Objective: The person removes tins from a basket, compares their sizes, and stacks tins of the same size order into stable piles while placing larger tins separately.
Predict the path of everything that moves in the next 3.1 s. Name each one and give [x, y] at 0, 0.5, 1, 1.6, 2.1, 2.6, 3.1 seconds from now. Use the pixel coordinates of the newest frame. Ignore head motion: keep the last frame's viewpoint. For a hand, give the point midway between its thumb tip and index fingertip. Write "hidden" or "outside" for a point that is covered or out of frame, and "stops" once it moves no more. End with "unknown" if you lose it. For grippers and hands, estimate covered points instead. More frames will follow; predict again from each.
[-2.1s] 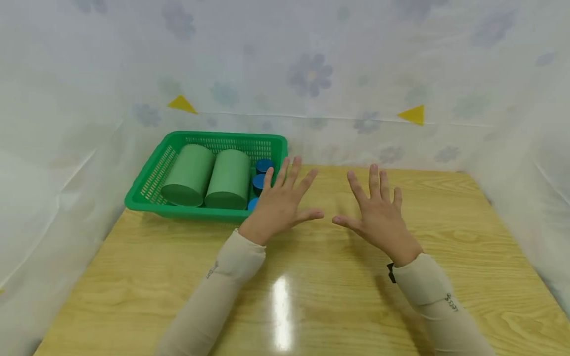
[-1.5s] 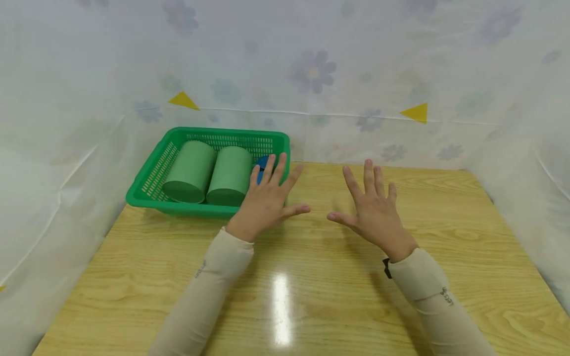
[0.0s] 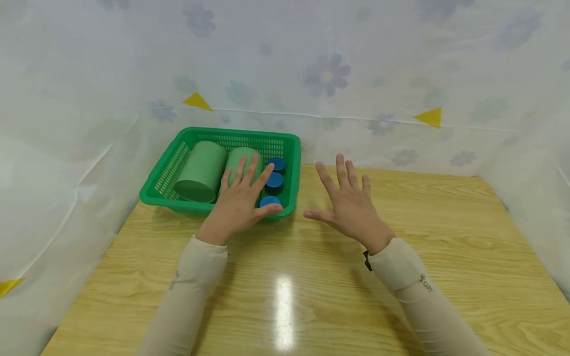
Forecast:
left hand: [279, 186] [261, 185] unknown

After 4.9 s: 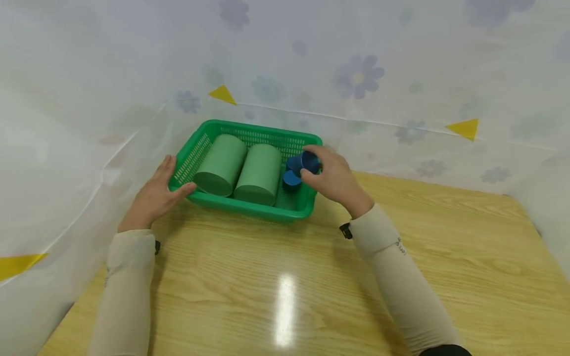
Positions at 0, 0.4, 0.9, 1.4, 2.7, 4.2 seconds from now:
small blue tin: [305, 163] [341, 166] [356, 172] [360, 177] [357, 181] [357, 181]
right hand: [304, 159] [343, 157] [358, 167] [364, 172] [366, 155] [289, 168]

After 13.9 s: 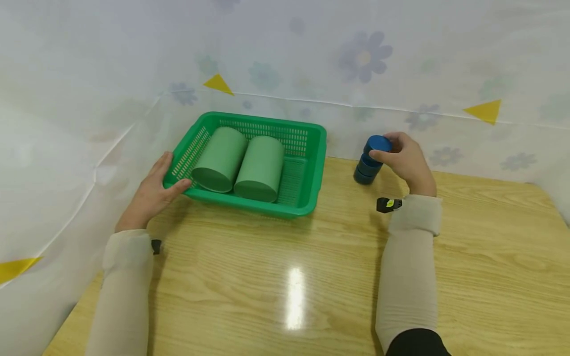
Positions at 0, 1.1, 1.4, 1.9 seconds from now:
right hand: [380, 143] [377, 147] [380, 139] [356, 105]

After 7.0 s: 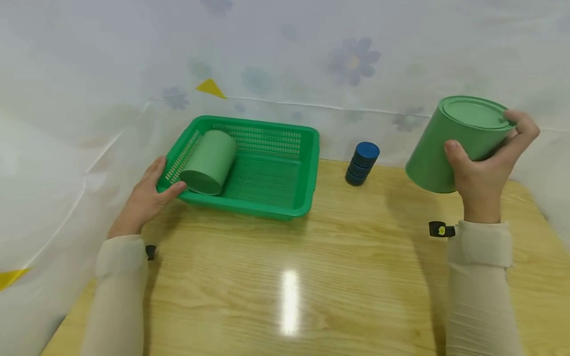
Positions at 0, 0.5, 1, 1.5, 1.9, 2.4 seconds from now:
large green tin: [456, 144] [443, 161] [438, 167] [435, 170] stops
right hand: [475, 128] [459, 145] [453, 160] [455, 156] [452, 126] [359, 110]

